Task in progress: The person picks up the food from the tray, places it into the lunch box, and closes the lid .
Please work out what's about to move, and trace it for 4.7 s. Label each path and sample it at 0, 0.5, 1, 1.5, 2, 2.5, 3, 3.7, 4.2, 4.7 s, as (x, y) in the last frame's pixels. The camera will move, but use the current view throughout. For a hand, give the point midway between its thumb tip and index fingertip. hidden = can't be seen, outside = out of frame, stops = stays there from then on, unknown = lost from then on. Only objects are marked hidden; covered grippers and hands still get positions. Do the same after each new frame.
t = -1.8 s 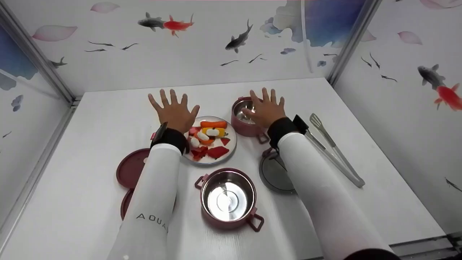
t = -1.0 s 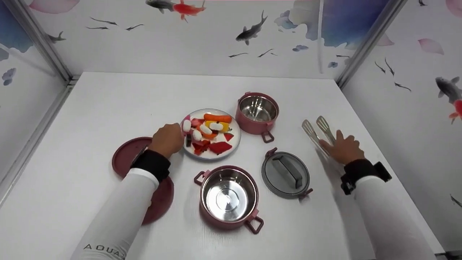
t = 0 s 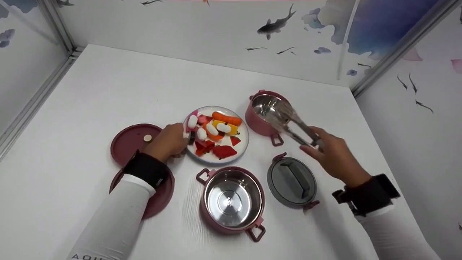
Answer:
metal tongs: (307, 134) (267, 136) (258, 137) (270, 129) (297, 120) (294, 117) (297, 118) (267, 123) (259, 128) (259, 128)
yellow egg sushi piece: (224, 128) (224, 128) (224, 128) (233, 116) (269, 104) (265, 107) (271, 112) stops
right hand: (308, 139) (267, 141) (263, 141) (276, 137) (302, 128) (298, 126) (301, 127) (270, 128) (262, 134) (259, 134)

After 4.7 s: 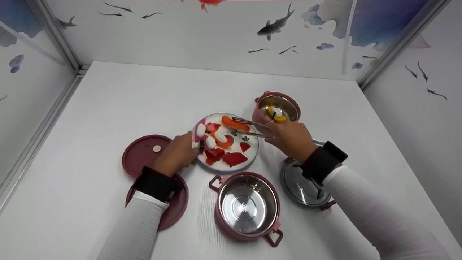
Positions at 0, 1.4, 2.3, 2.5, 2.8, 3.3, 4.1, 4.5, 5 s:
metal tongs: (269, 132) (304, 123) (264, 143) (260, 144) (257, 144) (259, 143) (308, 121) (301, 120) (258, 135)
orange toy sausage: (235, 124) (273, 111) (268, 119) stops
orange shrimp sushi piece: (222, 138) (222, 138) (222, 138) (222, 138) (222, 139) (225, 138) (278, 105) (272, 114) (272, 114)
right hand: (267, 137) (306, 129) (263, 148) (259, 151) (258, 152) (260, 149) (308, 126) (298, 125) (257, 140)

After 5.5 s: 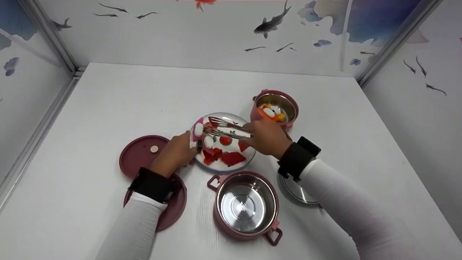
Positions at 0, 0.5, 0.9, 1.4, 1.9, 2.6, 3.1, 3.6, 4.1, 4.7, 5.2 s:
metal tongs: (244, 131) (268, 123) (309, 116) (298, 119) (257, 145) (248, 149) (268, 140) (309, 127) (316, 126) (258, 153) (251, 153)
small pink-red food piece: (209, 126) (231, 109) (279, 101) (279, 107) stops
pale pink and white sushi piece: (209, 142) (209, 142) (209, 142) (209, 142) (209, 142) (209, 142) (227, 125) (269, 106) (279, 111) stops
right hand: (244, 138) (267, 129) (307, 120) (295, 123) (255, 152) (248, 157) (266, 145) (306, 133) (313, 130) (259, 158) (252, 158)

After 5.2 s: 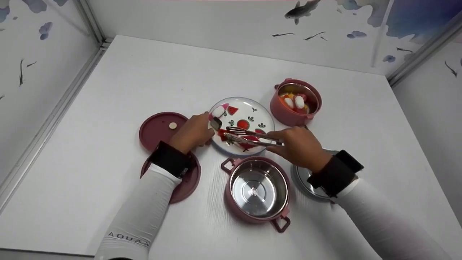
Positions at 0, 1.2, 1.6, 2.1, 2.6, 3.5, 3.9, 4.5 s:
metal tongs: (268, 140) (309, 186) (298, 151) (289, 144) (291, 143) (304, 185) (289, 157) (261, 131)
ragged red-orange meat piece: (228, 135) (255, 202) stops
flat dark red meat slice: (249, 142) (249, 142) (249, 142) (255, 139) (257, 134) (264, 178) (262, 185) (262, 185)
right hand: (269, 146) (315, 191) (302, 158) (291, 152) (292, 150) (311, 191) (291, 163) (261, 139)

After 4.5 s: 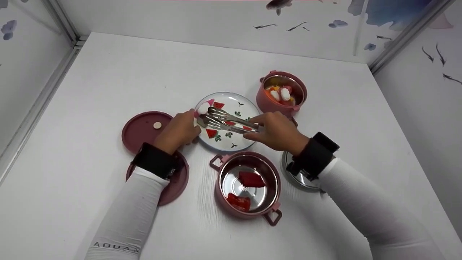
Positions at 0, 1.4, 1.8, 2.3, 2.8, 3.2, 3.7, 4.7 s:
metal tongs: (248, 126) (301, 186) (276, 144) (243, 115) (240, 117) (265, 129) (297, 181) (346, 130)
small black and white sushi piece: (203, 121) (243, 174) (227, 185) stops
magenta and white sushi piece: (204, 108) (204, 108) (204, 108) (204, 108) (204, 108) (221, 117) (246, 164) (248, 190)
right hand: (248, 133) (306, 189) (278, 150) (244, 122) (240, 122) (265, 137) (300, 185) (344, 139)

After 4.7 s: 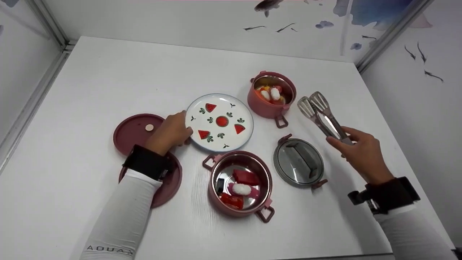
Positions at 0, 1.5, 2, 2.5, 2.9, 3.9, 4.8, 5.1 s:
metal tongs: (333, 128) (335, 126) (333, 127) (339, 136) stops
round maroon lid with cream valve: (139, 134) (139, 134) (146, 134) (187, 133) (240, 170) (234, 169) stops
left hand: (193, 126) (125, 118) (128, 127) (170, 120) (221, 149) (223, 148) (153, 155) (140, 163)
right hand: (332, 136) (334, 128) (332, 128) (338, 108) (264, 147) (246, 153) (252, 143) (259, 133)

